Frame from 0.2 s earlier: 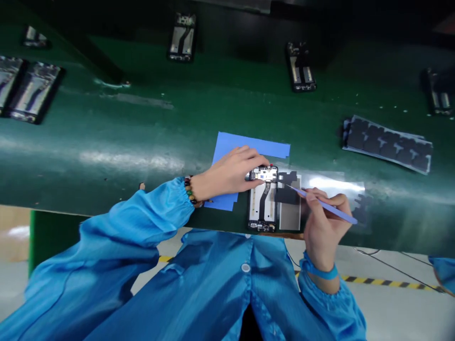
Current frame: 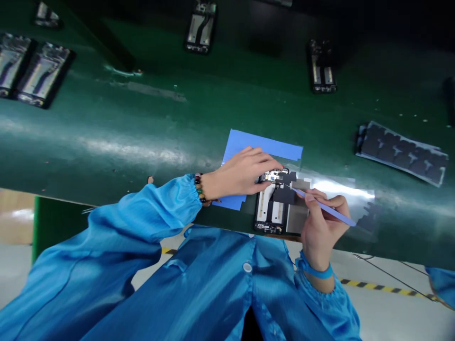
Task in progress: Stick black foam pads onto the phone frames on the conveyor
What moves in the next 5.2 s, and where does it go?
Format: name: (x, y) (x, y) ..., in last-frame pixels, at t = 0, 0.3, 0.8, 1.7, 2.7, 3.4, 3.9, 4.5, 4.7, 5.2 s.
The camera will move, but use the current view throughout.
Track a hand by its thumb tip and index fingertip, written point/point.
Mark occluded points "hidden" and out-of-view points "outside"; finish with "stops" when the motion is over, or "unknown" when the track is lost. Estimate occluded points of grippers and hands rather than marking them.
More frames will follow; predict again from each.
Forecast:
blue tweezers: (323, 207) (314, 203) (314, 203) (368, 215) (361, 211) (340, 179) (336, 180) (275, 213) (308, 207) (317, 191)
black phone frame: (272, 201) (272, 200) (272, 200) (297, 214) (316, 65) stops
black phone frame: (201, 27) (201, 27) (201, 27) (201, 27) (249, 7) (292, 218) (276, 212) (273, 207) (270, 212) (270, 212)
black foam pad: (284, 187) (277, 185) (277, 186) (300, 194) (323, 55) stops
left hand: (268, 180)/(280, 168) (267, 180)/(284, 164) (267, 180)/(283, 165) (252, 213)/(278, 222) (255, 5)/(243, 26) (285, 190)/(291, 172) (279, 188)/(283, 175) (279, 190)/(285, 176) stops
right hand: (307, 194)/(318, 206) (299, 191)/(310, 203) (298, 191)/(308, 203) (354, 197)/(360, 207) (349, 197)/(352, 204) (328, 170)/(334, 174) (323, 173)/(338, 182) (258, 208)/(270, 214) (288, 200)/(303, 208) (300, 184)/(316, 191)

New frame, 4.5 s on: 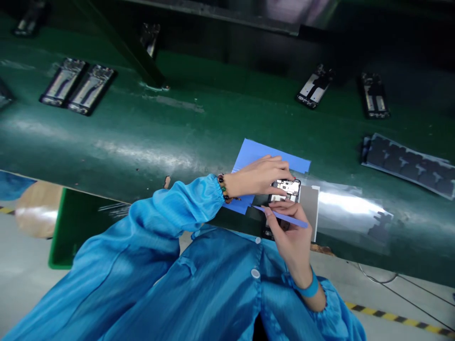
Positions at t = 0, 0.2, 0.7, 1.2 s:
blue tweezers: (282, 216) (315, 210) (323, 196) (320, 197)
left hand: (286, 194)/(292, 181) (285, 193)/(293, 182) (285, 194)/(291, 184) (282, 193)/(285, 191)
right hand: (266, 210)/(277, 217) (295, 204)/(310, 212) (307, 189)/(323, 197) (305, 189)/(319, 197)

